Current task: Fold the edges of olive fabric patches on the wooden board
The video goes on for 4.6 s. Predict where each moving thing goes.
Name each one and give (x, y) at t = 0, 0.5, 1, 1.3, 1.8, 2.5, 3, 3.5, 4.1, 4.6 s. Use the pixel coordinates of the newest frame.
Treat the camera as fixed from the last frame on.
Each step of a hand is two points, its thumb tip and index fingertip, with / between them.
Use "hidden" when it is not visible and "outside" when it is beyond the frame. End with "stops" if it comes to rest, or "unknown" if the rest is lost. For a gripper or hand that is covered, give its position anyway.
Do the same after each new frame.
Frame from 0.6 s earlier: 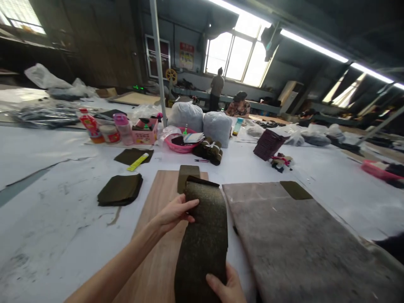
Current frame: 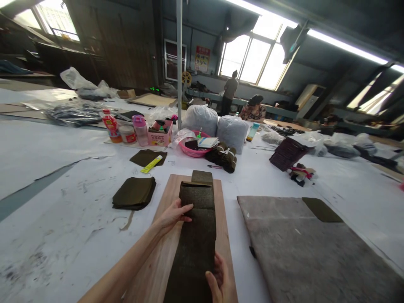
row of overlapping olive fabric patches: (194, 244) (199, 242) (200, 237) (199, 235) (199, 233) (195, 238) (197, 231) (196, 223) stops
large grey cloth-covered board: (312, 252) (312, 252) (312, 252) (312, 252) (312, 252) (312, 252) (312, 252) (312, 252) outside outside
left hand: (194, 206)/(194, 202) (198, 213)/(199, 209) (198, 211)/(200, 205) (198, 209)/(198, 207) (201, 203)/(199, 203) (201, 198)/(198, 197) (195, 201)/(196, 196) (207, 214)/(204, 202) (282, 300)/(283, 288) outside
right hand: (212, 269)/(214, 252) (213, 198)/(212, 189) (212, 183)/(212, 186) (210, 184)/(209, 186) (212, 179)/(211, 182) (207, 227)/(204, 220) (205, 234)/(202, 227) (265, 281)/(258, 269) unknown

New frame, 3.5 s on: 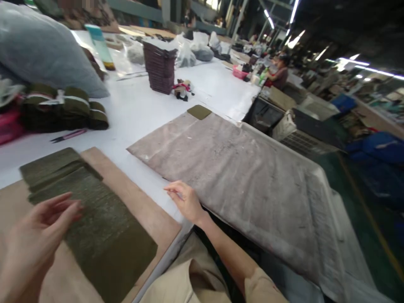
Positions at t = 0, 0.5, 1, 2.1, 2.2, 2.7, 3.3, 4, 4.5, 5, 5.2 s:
large grey cloth-covered board: (243, 181) (243, 179) (252, 174) (243, 156) (238, 154) (220, 159) (193, 167) stops
olive fabric patch: (120, 261) (120, 261) (120, 261) (120, 261) (120, 261) (120, 261) (120, 261) (113, 273) (111, 274) (116, 271) (115, 271)
left hand: (83, 199)/(74, 191) (191, 185)/(190, 178) (203, 175)/(203, 177) (240, 189)/(237, 198) (240, 190)/(237, 198) (170, 242)/(172, 241) (105, 275)/(107, 263) (92, 281)/(100, 273) (88, 267)/(95, 253) (87, 264)/(93, 263) (87, 264)/(93, 262)
right hand: (167, 192)/(162, 190) (307, 208)/(306, 212) unknown

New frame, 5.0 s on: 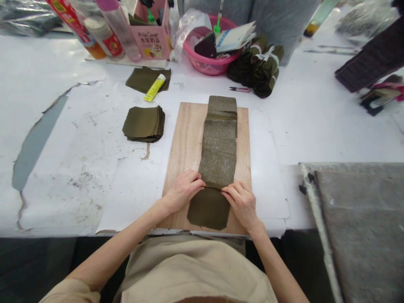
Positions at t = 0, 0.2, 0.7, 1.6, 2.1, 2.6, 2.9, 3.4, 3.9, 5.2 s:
olive fabric patch: (209, 208) (209, 208) (208, 206) (211, 206) (212, 206) (212, 206) (212, 206) (215, 207) (216, 208) (222, 209)
left hand: (204, 186)/(203, 187) (203, 186)/(203, 187) (200, 185)/(204, 183) (197, 189)/(204, 187) (196, 189)/(204, 187) (193, 189)/(201, 186) (190, 190)/(201, 184) (198, 195)/(210, 186) (200, 195)/(212, 187) (208, 194)/(227, 189)
right hand: (224, 192)/(223, 191) (226, 193)/(226, 190) (217, 189)/(211, 185) (219, 189)/(209, 185) (219, 189)/(210, 186) (220, 189)/(209, 185) (219, 189)/(209, 186) (223, 189)/(217, 187) (228, 190)/(221, 187) (241, 197)/(232, 190)

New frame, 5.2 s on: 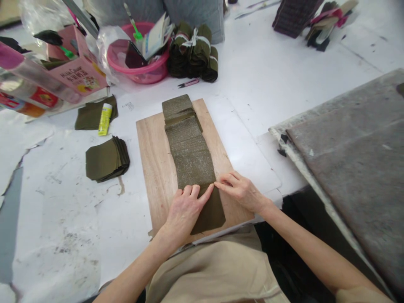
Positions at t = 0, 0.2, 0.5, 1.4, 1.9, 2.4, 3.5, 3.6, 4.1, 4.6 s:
olive fabric patch: (208, 210) (209, 209) (206, 208) (204, 212) (204, 211) (200, 214) (149, 192) stops
left hand: (194, 199)/(211, 186) (195, 198)/(211, 184) (185, 202)/(195, 188) (196, 198)/(195, 197) (193, 197)/(194, 190) (185, 202)/(187, 203) (161, 197)/(163, 190) (180, 195)/(182, 186) (184, 190)/(182, 192) (183, 191)/(178, 192)
right hand: (224, 188)/(215, 184) (226, 187)/(215, 183) (225, 191)/(213, 185) (208, 194)/(207, 193) (207, 193)/(209, 193) (205, 194)/(204, 196) (194, 191)/(193, 192) (194, 191)/(192, 192) (203, 189)/(208, 187) (198, 188)/(196, 187)

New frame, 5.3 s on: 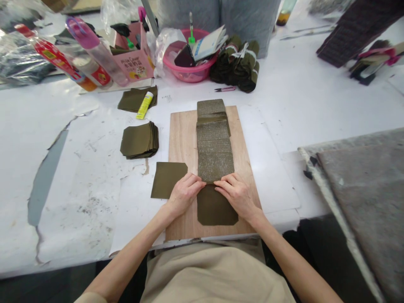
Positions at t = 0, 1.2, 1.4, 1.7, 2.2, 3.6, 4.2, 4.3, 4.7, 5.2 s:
olive fabric patch: (217, 205) (217, 204) (217, 204) (217, 205) (220, 206) (225, 207) (223, 205) (222, 205) (220, 206) (219, 209)
left hand: (203, 187)/(206, 186) (201, 190)/(206, 187) (201, 190)/(205, 186) (196, 191)/(199, 185) (205, 195)/(212, 184) (210, 192)/(226, 184) (208, 192)/(221, 183) (202, 194)/(213, 184) (205, 191)/(204, 191) (215, 190)/(217, 188)
right hand: (219, 187)/(215, 184) (222, 186)/(213, 185) (222, 186)/(213, 184) (221, 186)/(213, 185) (223, 186)/(217, 184) (239, 187)/(231, 184) (240, 191)/(231, 184) (242, 191)/(232, 184) (234, 187)/(230, 184) (229, 189)/(228, 191)

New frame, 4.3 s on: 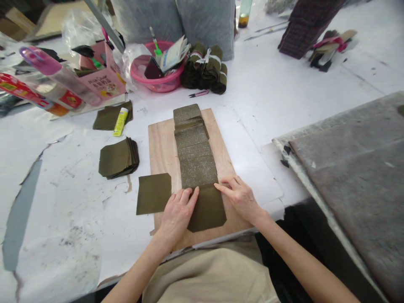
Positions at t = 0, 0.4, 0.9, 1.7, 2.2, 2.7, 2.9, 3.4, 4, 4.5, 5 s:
olive fabric patch: (207, 208) (204, 209) (205, 212) (157, 193) (154, 194) (156, 192) (158, 193) (146, 195) stops
left hand: (187, 201)/(197, 189) (188, 198)/(188, 197) (198, 195)/(200, 192) (136, 194)/(138, 190) (132, 196)/(134, 189) (134, 196)/(134, 189) (135, 197)/(136, 190) (170, 195)/(174, 193) (188, 191)/(192, 188) (189, 190)/(184, 189) (188, 189)/(188, 191)
right hand: (225, 190)/(215, 186) (216, 188)/(212, 186) (211, 191)/(210, 194) (211, 192)/(209, 189) (210, 192)/(208, 189) (210, 192)/(208, 190) (210, 192)/(207, 191) (205, 192)/(202, 188) (203, 191)/(200, 193) (209, 188)/(209, 190) (204, 189)/(203, 190)

